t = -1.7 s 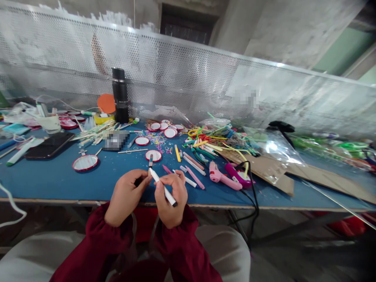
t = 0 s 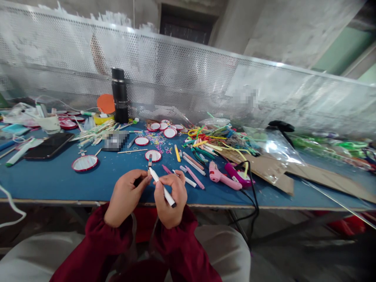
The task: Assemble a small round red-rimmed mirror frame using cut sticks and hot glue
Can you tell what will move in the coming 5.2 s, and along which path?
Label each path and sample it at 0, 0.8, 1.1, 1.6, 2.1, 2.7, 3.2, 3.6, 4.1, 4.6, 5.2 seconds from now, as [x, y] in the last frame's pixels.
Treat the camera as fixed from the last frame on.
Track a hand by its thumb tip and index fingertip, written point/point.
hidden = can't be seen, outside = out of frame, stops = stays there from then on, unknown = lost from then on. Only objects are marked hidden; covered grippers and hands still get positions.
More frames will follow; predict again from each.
white marker with black end: [162, 187] [163, 187] [165, 186] [164, 187] [162, 187] [165, 186] [167, 183] [167, 182] [168, 180] [169, 183] [166, 185]
left hand: [151, 176]/[151, 178] [151, 176]/[152, 178] [151, 176]/[151, 180] [151, 176]/[151, 179] [151, 176]/[152, 177] [152, 175]/[151, 181] [151, 175]/[150, 182] [150, 175]/[149, 183] [150, 175]/[149, 180] [149, 174]/[147, 183] [150, 177]/[148, 185]
right hand: [161, 182]/[160, 186] [162, 182]/[161, 185] [163, 181]/[162, 184] [162, 182]/[162, 185] [161, 182]/[160, 185] [164, 181]/[162, 185] [166, 178]/[163, 182] [167, 177]/[164, 181] [168, 175]/[166, 180] [169, 177]/[166, 183] [165, 180]/[162, 186]

